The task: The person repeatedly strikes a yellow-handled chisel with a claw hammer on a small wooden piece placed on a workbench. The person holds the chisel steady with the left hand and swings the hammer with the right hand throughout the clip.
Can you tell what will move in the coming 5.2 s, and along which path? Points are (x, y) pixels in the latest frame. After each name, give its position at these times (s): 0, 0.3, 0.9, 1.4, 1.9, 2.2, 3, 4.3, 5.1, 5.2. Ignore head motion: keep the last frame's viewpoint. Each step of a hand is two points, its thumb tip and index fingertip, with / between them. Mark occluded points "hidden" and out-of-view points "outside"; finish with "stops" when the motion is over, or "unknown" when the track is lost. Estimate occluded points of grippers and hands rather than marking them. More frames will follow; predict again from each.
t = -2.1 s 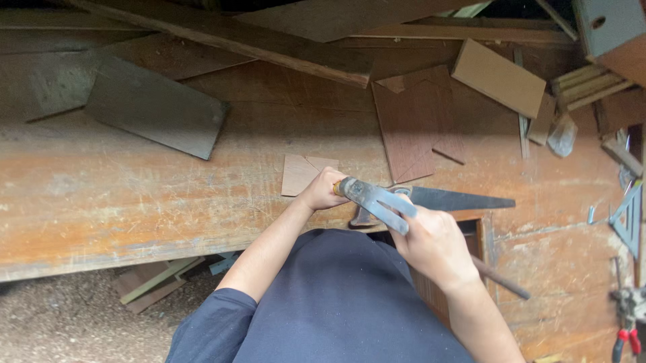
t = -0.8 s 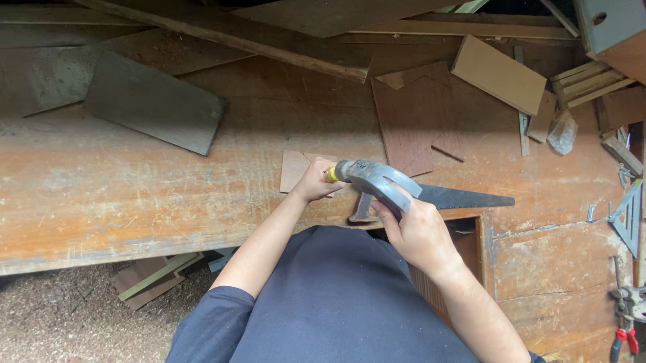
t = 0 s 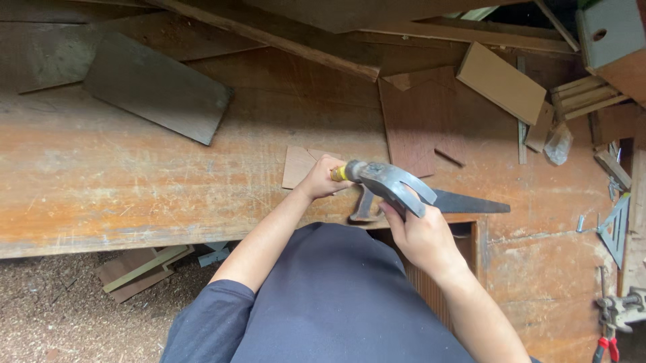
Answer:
claw hammer: (392, 188) (400, 186) (531, 258) (401, 190) (569, 260) (393, 190) (362, 197) (367, 196) (375, 192) (394, 180)
yellow-handled chisel: (337, 174) (340, 177) (340, 178) (345, 179) (346, 180) (341, 176) (326, 154) (311, 160) (336, 179) (335, 180)
left hand: (355, 185)/(352, 178) (355, 186)/(358, 176) (353, 188)/(356, 178) (358, 190)/(359, 181) (359, 190)/(359, 181) (358, 189)/(358, 181) (345, 161)/(338, 165) (332, 165)/(325, 171) (357, 180)/(344, 186) (356, 180)/(343, 186)
right hand: (391, 210)/(396, 198) (395, 206)/(400, 193) (458, 247)/(469, 220) (394, 209)/(402, 196) (459, 246)/(462, 228) (390, 211)/(395, 198) (359, 209)/(366, 213) (362, 207)/(369, 208) (370, 200)/(374, 197) (388, 196)/(390, 186)

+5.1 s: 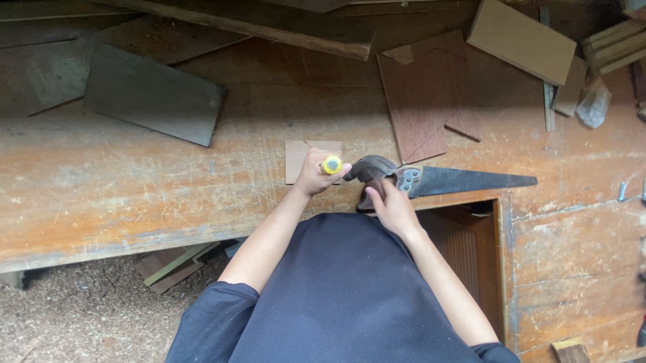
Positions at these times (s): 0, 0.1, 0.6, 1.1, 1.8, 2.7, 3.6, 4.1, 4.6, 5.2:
claw hammer: (373, 176) (391, 163) (367, 198) (370, 195) (366, 199) (454, 225) (550, 239) (380, 187) (543, 248) (373, 193)
right hand: (368, 186)/(373, 181) (385, 181)/(388, 170) (377, 216)/(369, 200) (361, 208)/(363, 194) (373, 214)/(375, 201) (411, 229)/(400, 221) (475, 244)/(487, 205) (376, 206)/(381, 188) (504, 279)/(485, 229) (373, 210)/(373, 194)

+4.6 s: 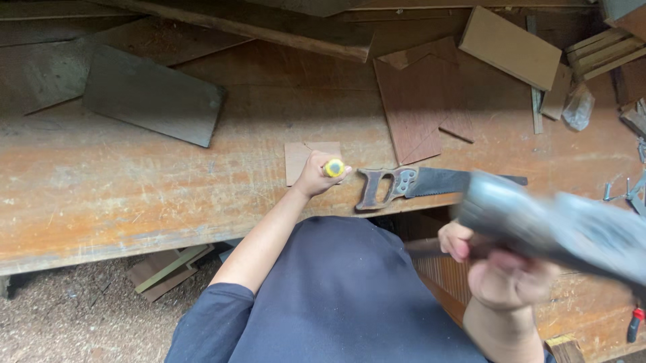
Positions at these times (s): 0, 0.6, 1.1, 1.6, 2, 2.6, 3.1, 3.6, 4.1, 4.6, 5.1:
claw hammer: (545, 232) (377, 192) (473, 247) (386, 220) (357, 194) (358, 191) (359, 192) (358, 192) (358, 193) (358, 192) (370, 188)
yellow-handled chisel: (332, 169) (330, 167) (339, 179) (335, 172) (321, 151) (283, 131) (306, 137) (309, 141) (312, 145) (322, 157) (328, 161)
left hand: (350, 171)/(337, 177) (348, 179)/(342, 173) (351, 184)/(347, 177) (352, 175)/(347, 174) (341, 156)/(333, 161) (290, 114)/(291, 125) (325, 130)/(320, 141) (329, 140)/(322, 146) (332, 143)/(325, 150) (345, 154)/(338, 163) (350, 156)/(343, 162)
right hand: (510, 263)/(489, 217) (377, 209)/(376, 193) (409, 230)/(413, 210) (382, 240)/(381, 222) (358, 209)/(365, 207) (358, 204)/(364, 204) (358, 204)/(364, 203) (359, 205)/(363, 203) (360, 206)/(364, 203) (361, 205)/(364, 204) (369, 201)/(373, 197)

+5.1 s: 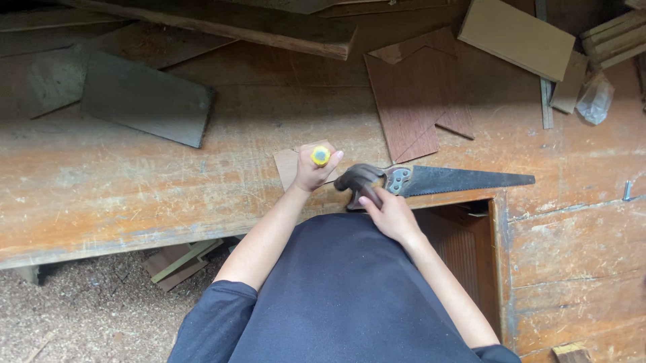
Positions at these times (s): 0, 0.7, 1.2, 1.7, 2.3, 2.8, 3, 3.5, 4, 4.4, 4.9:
claw hammer: (364, 185) (373, 179) (398, 192) (360, 183) (366, 211) (358, 185) (351, 195) (513, 253) (366, 177) (451, 235) (365, 180)
yellow-handled chisel: (319, 158) (330, 169) (332, 172) (325, 168) (325, 164) (325, 161) (321, 160) (324, 160) (319, 160) stops
left hand: (341, 153)/(335, 159) (345, 169)/(346, 161) (346, 176)/(343, 174) (342, 176)/(342, 167) (343, 170)/(339, 168) (341, 169)/(345, 162) (340, 168)/(343, 163) (336, 172)/(335, 161) (338, 169)/(331, 165) (337, 170)/(329, 166) (332, 173)/(329, 166)
right hand: (363, 198)/(368, 193) (373, 201)/(379, 185) (381, 206)/(392, 188) (360, 202)/(366, 184) (370, 220)/(379, 198) (360, 206)/(367, 185) (352, 207)/(357, 191) (451, 262)/(453, 226) (366, 200)/(378, 175) (432, 249)/(424, 230) (363, 203)/(368, 201)

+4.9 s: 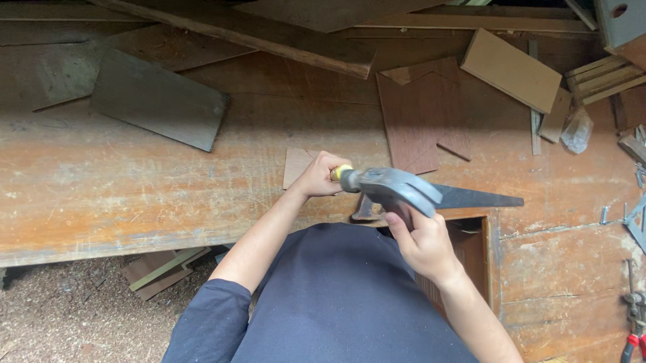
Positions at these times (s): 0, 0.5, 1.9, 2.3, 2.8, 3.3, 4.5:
claw hammer: (392, 192) (366, 206) (367, 202) (365, 202) (366, 202) (365, 199) (369, 189)
yellow-handled chisel: (338, 173) (341, 175) (314, 161) (316, 165) (317, 161) (323, 168) (315, 179)
small light wooden piece: (308, 169) (308, 169) (308, 169) (308, 169) (308, 169) (308, 169) (322, 192)
left hand: (352, 185)/(349, 178) (362, 181)/(358, 177) (329, 153)/(324, 159) (336, 158)/(332, 164) (334, 155)/(329, 161) (346, 171)/(338, 172) (331, 165)/(328, 178)
right hand: (389, 213)/(392, 212) (367, 224)/(376, 220) (362, 218)/(373, 211) (361, 216)/(369, 210) (363, 217)/(372, 211) (362, 213)/(372, 204) (374, 207)/(381, 195)

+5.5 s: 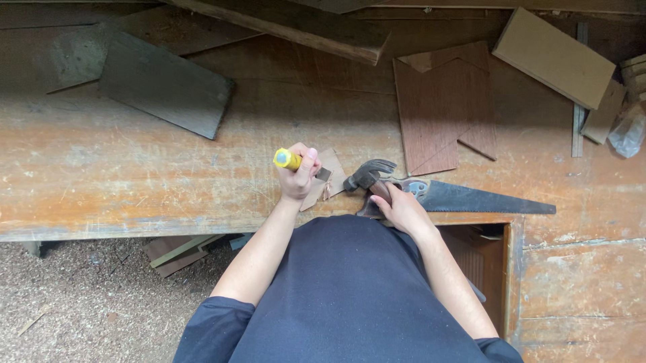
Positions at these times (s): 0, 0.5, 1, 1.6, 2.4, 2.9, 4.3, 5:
claw hammer: (372, 178) (373, 180) (373, 178) (378, 169) (519, 220) (392, 162) (415, 162) (367, 180)
yellow-handled chisel: (299, 165) (302, 167) (301, 174) (316, 148) (340, 150) (344, 153) (341, 152) (336, 152)
small light wooden piece: (317, 178) (317, 178) (317, 178) (324, 158) (304, 157) (308, 158) (307, 158) (307, 150)
left hand: (314, 152)/(312, 165) (318, 156)/(317, 167) (318, 163)/(318, 173) (340, 140)/(335, 148) (360, 147)/(348, 151) (361, 157)/(364, 143) (362, 158)/(356, 155) (362, 161)/(350, 159)
right hand: (373, 197)/(383, 187) (373, 196)/(382, 184) (374, 196)/(384, 184) (377, 186)/(388, 177) (474, 245)/(480, 203) (385, 187)/(401, 167) (397, 192)/(413, 176) (389, 202)/(393, 184)

